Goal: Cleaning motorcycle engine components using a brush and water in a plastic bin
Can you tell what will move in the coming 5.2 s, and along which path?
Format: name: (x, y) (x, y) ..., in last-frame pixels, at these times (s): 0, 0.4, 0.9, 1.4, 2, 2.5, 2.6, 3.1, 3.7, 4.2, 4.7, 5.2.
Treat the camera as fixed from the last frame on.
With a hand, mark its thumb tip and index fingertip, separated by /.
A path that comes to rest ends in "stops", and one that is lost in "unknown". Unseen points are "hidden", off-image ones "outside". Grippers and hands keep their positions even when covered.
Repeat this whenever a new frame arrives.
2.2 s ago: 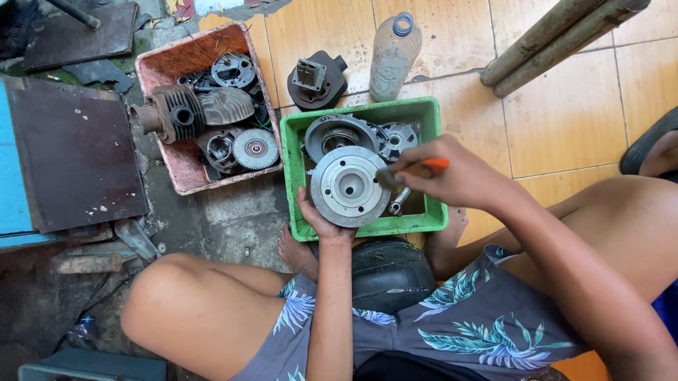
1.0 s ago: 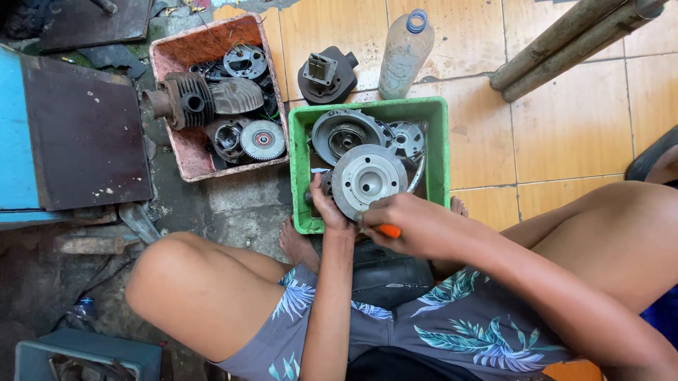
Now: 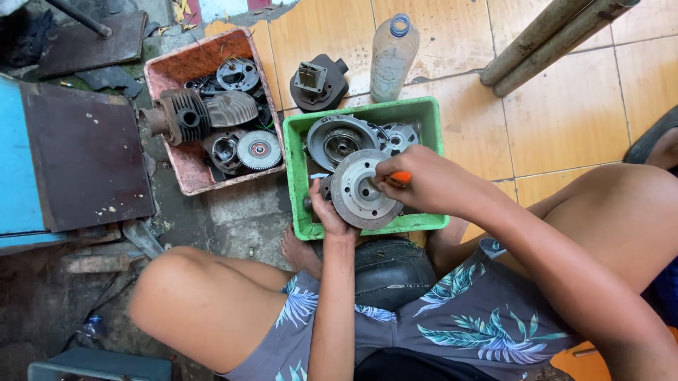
round finned metal cylinder head: (368, 188) (366, 190) (366, 189) (350, 182) (354, 174) (360, 175) (359, 174) (390, 158) (355, 192) (349, 194) (363, 203) (353, 191)
orange-handled paintbrush: (388, 181) (383, 187) (380, 173) (401, 162) (396, 189) (408, 193) (407, 194) (427, 142) (397, 176) (396, 146) (369, 186) (371, 196)
left hand: (316, 178)/(347, 166) (315, 180)/(346, 169) (314, 178)/(344, 165) (299, 183)/(324, 163) (302, 183)/(336, 162) (315, 175)/(341, 168) (317, 178)/(342, 165) (330, 177)/(349, 180) (293, 180)/(344, 154) (299, 200)/(333, 155) (320, 207)/(353, 158) (308, 187)/(339, 156)
right hand: (387, 189)/(385, 189) (393, 194)/(381, 198) (372, 179)/(374, 178) (378, 163)/(405, 173) (369, 214)/(369, 191) (377, 222)/(364, 192) (382, 202)/(364, 183) (398, 163)/(420, 159) (360, 169)/(378, 181) (434, 112)/(397, 122) (360, 186)/(356, 187) (369, 192)/(369, 195)

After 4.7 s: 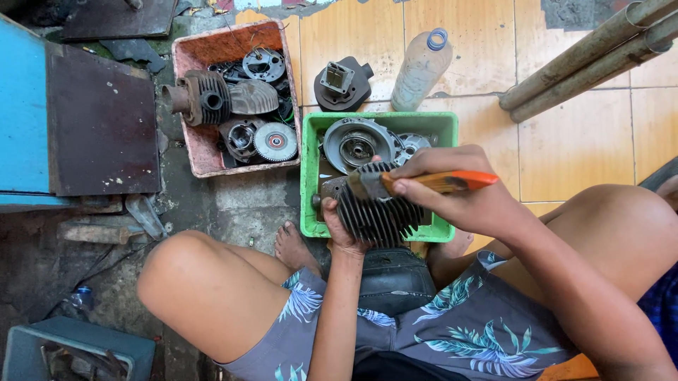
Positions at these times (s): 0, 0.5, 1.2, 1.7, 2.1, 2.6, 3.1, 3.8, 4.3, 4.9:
round finned metal cylinder head: (378, 205) (373, 192) (364, 186) (359, 186) (344, 186) stops
orange-handled paintbrush: (422, 183) (411, 195) (409, 199) (402, 201) (442, 139) (428, 165) (424, 159) (419, 163) stops
clear plastic water bottle: (422, 70) (422, 70) (422, 70) (422, 70) (422, 70) (422, 70) (422, 70) (422, 70) (438, 43) (481, 82)
left hand: (336, 203)/(373, 160) (329, 182)/(363, 155) (320, 185)/(349, 168) (320, 189)/(347, 169) (312, 187)/(344, 167) (306, 181)/(340, 159) (302, 185)/(334, 164) (313, 191)/(335, 167) (314, 194)/(332, 173) (314, 198)/(334, 176)
right hand: (393, 186)/(389, 186) (397, 193)/(396, 196) (392, 201)/(392, 204) (383, 204)/(384, 206) (437, 139)/(434, 140) (419, 170)/(423, 160) (415, 180)/(417, 160) (402, 75)/(473, 30) (433, 22)/(465, 1) (516, 1)/outside

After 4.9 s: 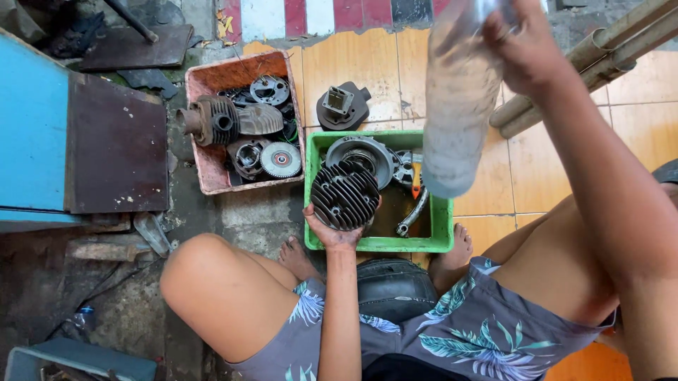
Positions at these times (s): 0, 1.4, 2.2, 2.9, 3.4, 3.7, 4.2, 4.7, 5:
clear plastic water bottle: (464, 93) (461, 188) (474, 187) (482, 183) (434, 164) (434, 104) (416, 72) (417, 87) (417, 87)
left hand: (315, 207)/(334, 186) (308, 200)/(334, 180) (311, 201)/(338, 178) (314, 200)/(340, 177) (312, 195)/(338, 168) (311, 195)/(337, 165) (316, 202)/(341, 162) (307, 189)/(344, 166) (306, 192)/(341, 164)
right hand: (488, 24)/outside (386, 194)/(374, 183) (382, 203)/(374, 192) (382, 214)/(377, 198) (389, 170)/(368, 143) (424, 100)/(422, 58) (401, 65)/(428, 44) (435, 121)/(453, 112) (412, 200)/(413, 183)

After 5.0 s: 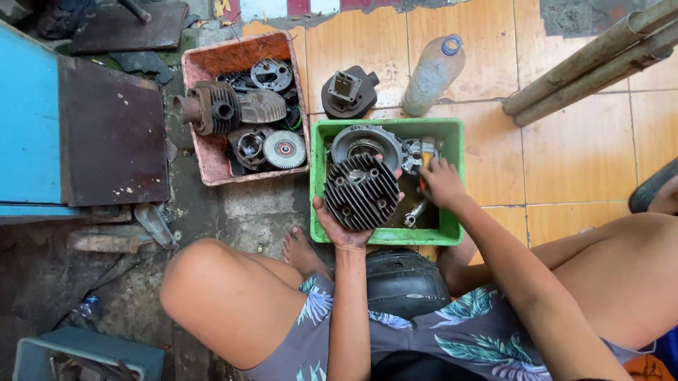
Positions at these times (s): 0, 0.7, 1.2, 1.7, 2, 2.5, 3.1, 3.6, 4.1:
round finned metal cylinder head: (361, 193) (370, 196) (380, 201) (385, 198) (385, 199) (396, 219) (385, 194) (375, 184) (356, 170)
orange-handled paintbrush: (426, 164) (403, 163) (410, 170) (430, 155) (430, 162) (450, 180) (439, 174) (417, 172) (405, 187)
left hand: (317, 188)/(354, 157) (330, 197)/(362, 160) (338, 196)/(371, 162) (343, 195)/(377, 163) (343, 196)/(377, 163) (356, 219)/(389, 196) (348, 187)/(374, 178) (348, 179)/(363, 173) (350, 183)/(345, 176)
right hand: (422, 190)/(423, 173) (401, 148)/(401, 152) (393, 181)/(398, 181) (402, 162)/(416, 170) (405, 169)/(414, 176) (420, 185)/(419, 188) (413, 184)/(406, 181) (404, 184)/(396, 183) (392, 195)/(387, 195)

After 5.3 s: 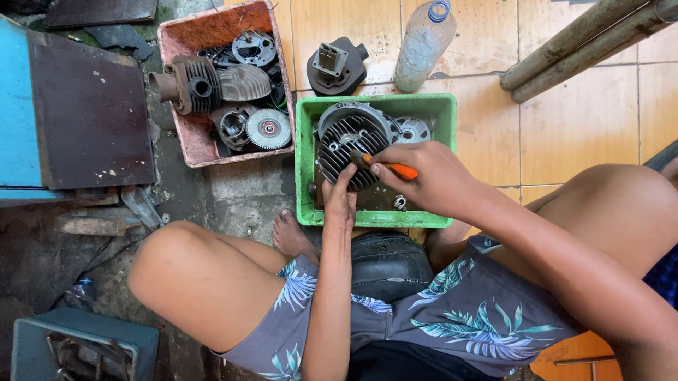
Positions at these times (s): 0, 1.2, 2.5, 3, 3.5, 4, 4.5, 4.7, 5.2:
round finned metal cylinder head: (353, 152) (345, 154) (355, 153) (358, 155) (362, 156) (369, 169) (367, 172) (369, 170) (367, 165)
orange-handled paintbrush: (383, 165) (377, 163) (384, 178) (393, 157) (397, 191) (397, 186) (391, 210) (390, 189) (388, 216)
right hand: (378, 167)/(379, 171) (375, 173)/(371, 170) (380, 182)/(390, 187) (392, 164)/(382, 162) (396, 201)/(402, 204) (397, 195)/(401, 199) (391, 219)/(391, 218) (387, 197)/(391, 198) (385, 224)/(388, 222)

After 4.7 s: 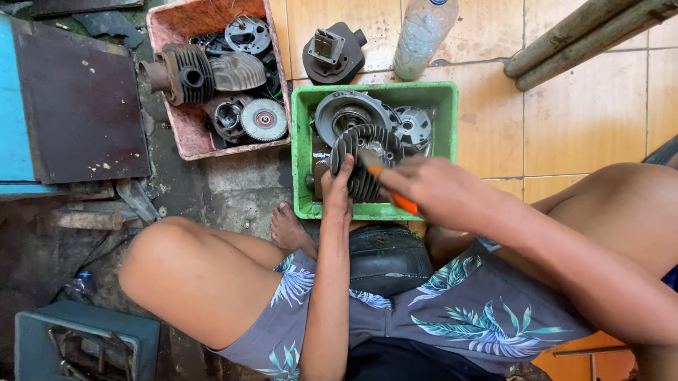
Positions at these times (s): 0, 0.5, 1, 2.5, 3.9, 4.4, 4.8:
orange-handled paintbrush: (388, 183) (386, 211) (389, 174) (389, 178) (369, 146) (387, 145) (375, 140)
left hand: (354, 148)/(355, 155) (347, 153)/(352, 156) (349, 153)/(350, 157) (364, 158)/(361, 155) (319, 146)/(365, 142) (320, 143)/(362, 143) (323, 144)/(363, 145)
right hand: (385, 191)/(388, 192) (383, 219)/(386, 217) (385, 185)/(394, 185) (393, 191)/(390, 186) (367, 159)/(362, 147) (377, 150)/(376, 152) (371, 146)/(364, 144)

